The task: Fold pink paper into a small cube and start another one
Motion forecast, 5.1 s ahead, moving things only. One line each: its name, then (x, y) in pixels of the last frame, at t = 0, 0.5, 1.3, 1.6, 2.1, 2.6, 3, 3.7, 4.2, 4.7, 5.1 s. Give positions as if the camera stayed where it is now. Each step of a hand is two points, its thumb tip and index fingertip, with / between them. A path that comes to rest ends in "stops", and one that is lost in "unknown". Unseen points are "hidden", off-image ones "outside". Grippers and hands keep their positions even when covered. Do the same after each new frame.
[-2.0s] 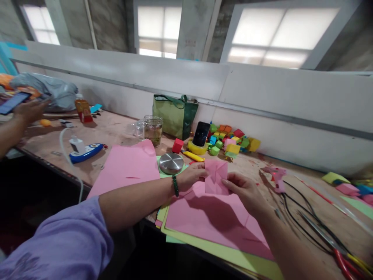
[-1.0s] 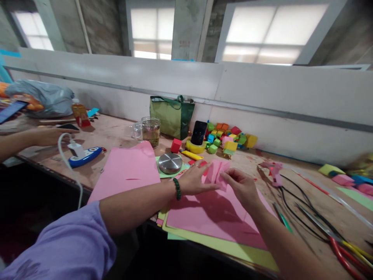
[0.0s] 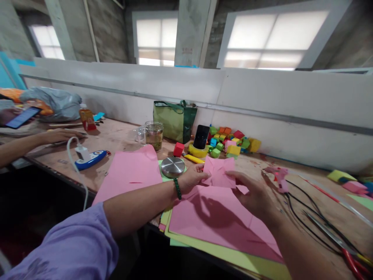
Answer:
left hand: (216, 177)/(215, 169) (209, 186)/(224, 173) (219, 181)/(222, 170) (222, 182)/(223, 179) (221, 183)/(213, 167) (219, 178)/(214, 163) (221, 184)/(211, 167) (221, 182)/(222, 179) (222, 178)/(222, 182) (221, 177)/(213, 168) (221, 177)/(219, 173)
right hand: (237, 186)/(226, 175) (238, 185)/(233, 180) (228, 180)/(232, 184) (227, 184)/(228, 177) (229, 182)/(225, 176) (227, 185)/(223, 175) (229, 187)/(225, 176) (230, 185)/(227, 180) (230, 182)/(229, 179) (227, 177)/(231, 182) (228, 177)/(231, 170)

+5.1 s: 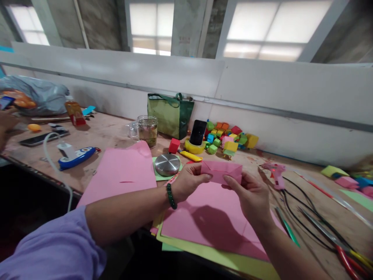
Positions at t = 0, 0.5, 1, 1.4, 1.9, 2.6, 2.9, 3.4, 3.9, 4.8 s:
small folded pink paper: (221, 172) (220, 172) (219, 173) (220, 174) (220, 180) (215, 171) (212, 173) (222, 185) (225, 189) (227, 192)
left hand: (218, 176)/(216, 172) (216, 173)/(215, 174) (217, 174)/(214, 173) (217, 175)/(213, 174) (208, 172)/(214, 170) (205, 158)/(210, 168) (213, 169)/(211, 173) (218, 186)/(229, 184) (216, 188)/(233, 185) (218, 192)/(232, 191)
right hand: (225, 176)/(228, 168) (224, 175)/(220, 175) (223, 178)/(221, 176) (223, 179)/(222, 176) (228, 181)/(225, 176) (228, 186)/(223, 179) (223, 188)/(214, 182) (224, 188)/(223, 184) (225, 190)/(224, 188) (223, 194)/(223, 188)

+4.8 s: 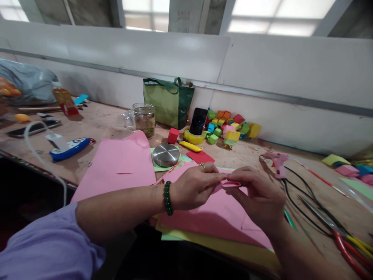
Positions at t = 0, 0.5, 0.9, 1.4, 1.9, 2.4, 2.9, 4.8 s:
small folded pink paper: (229, 184) (227, 185) (221, 188) (222, 185) (222, 182) (223, 180) (223, 181) (217, 187)
left hand: (220, 183)/(234, 182) (217, 184)/(241, 180) (219, 187)/(227, 193) (217, 189)/(215, 196) (217, 184)/(209, 192) (221, 185)/(215, 193) (219, 183)/(219, 183) (217, 186)/(215, 187)
right hand: (225, 185)/(226, 179) (230, 189)/(233, 185) (225, 187)/(224, 184) (225, 176)/(225, 182) (228, 168)/(228, 174) (224, 174)/(227, 177) (227, 180)/(227, 184) (222, 187)/(222, 191)

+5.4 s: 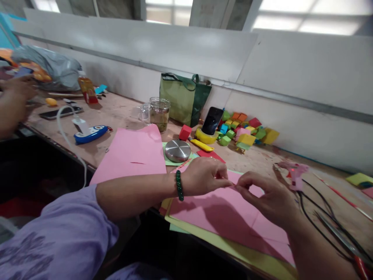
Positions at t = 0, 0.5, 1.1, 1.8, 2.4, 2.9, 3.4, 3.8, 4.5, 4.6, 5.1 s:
small folded pink paper: (233, 185) (234, 178) (229, 177) (233, 171) (236, 180) (236, 186) (237, 184) (236, 181) (234, 182) stops
left hand: (234, 184)/(224, 182) (237, 173)/(241, 176) (241, 178)/(247, 166) (247, 186)/(243, 173) (235, 195)/(235, 195) (236, 198)/(236, 199) (246, 196)/(243, 201) (245, 191)/(240, 202) (247, 194)/(244, 198) (248, 195)/(244, 198) (248, 195)/(243, 204)
right hand: (237, 187)/(239, 191) (241, 182)/(241, 184) (234, 183)/(233, 183) (238, 181)/(239, 184) (249, 186)/(246, 170) (243, 184)/(238, 183) (243, 180)/(243, 181) (238, 189)/(248, 186) (242, 181)/(245, 175) (243, 181)/(244, 178) (244, 180)/(244, 184)

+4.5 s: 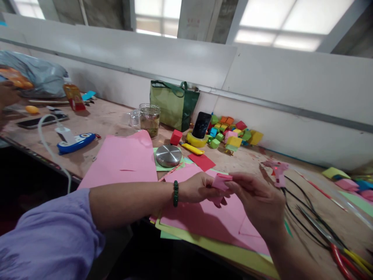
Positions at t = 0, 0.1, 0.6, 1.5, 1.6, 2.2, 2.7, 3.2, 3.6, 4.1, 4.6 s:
small folded pink paper: (221, 183) (221, 183) (221, 185) (223, 184) (223, 184) (220, 185) (219, 182) (219, 183) (219, 186) (216, 191) (219, 193)
left hand: (233, 194)/(231, 198) (233, 194)/(231, 198) (233, 195)/(230, 203) (236, 193)/(225, 198) (236, 194)/(224, 198) (237, 193)/(226, 199) (234, 187)/(226, 196) (234, 188)/(227, 196) (233, 182)/(228, 194) (230, 180)/(220, 182) (230, 183)/(221, 183)
right hand: (228, 182)/(231, 175) (229, 182)/(229, 178) (230, 180)/(230, 184) (235, 185)/(234, 182) (234, 185)/(234, 183) (231, 185)/(235, 177) (232, 183)/(238, 181) (231, 184)/(239, 185) (233, 181)/(239, 181) (232, 181)/(236, 180) (233, 185)/(234, 186)

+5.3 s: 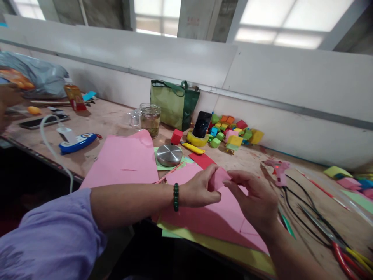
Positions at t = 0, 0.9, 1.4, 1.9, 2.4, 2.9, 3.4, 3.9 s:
small folded pink paper: (221, 178) (218, 179) (218, 180) (218, 184) (219, 185) (218, 185) (218, 184) (209, 187)
left hand: (220, 195)/(219, 181) (221, 187)/(215, 177) (221, 175)/(218, 182) (222, 177)/(221, 187) (224, 178)/(225, 191) (225, 176)/(230, 183) (224, 177)/(229, 186) (217, 178)/(213, 184)
right hand: (225, 179)/(228, 173) (226, 179)/(226, 175) (227, 177)/(227, 177) (224, 178)/(226, 179) (225, 176)/(225, 180) (225, 177)/(226, 169) (228, 176)/(228, 183) (220, 176)/(225, 187)

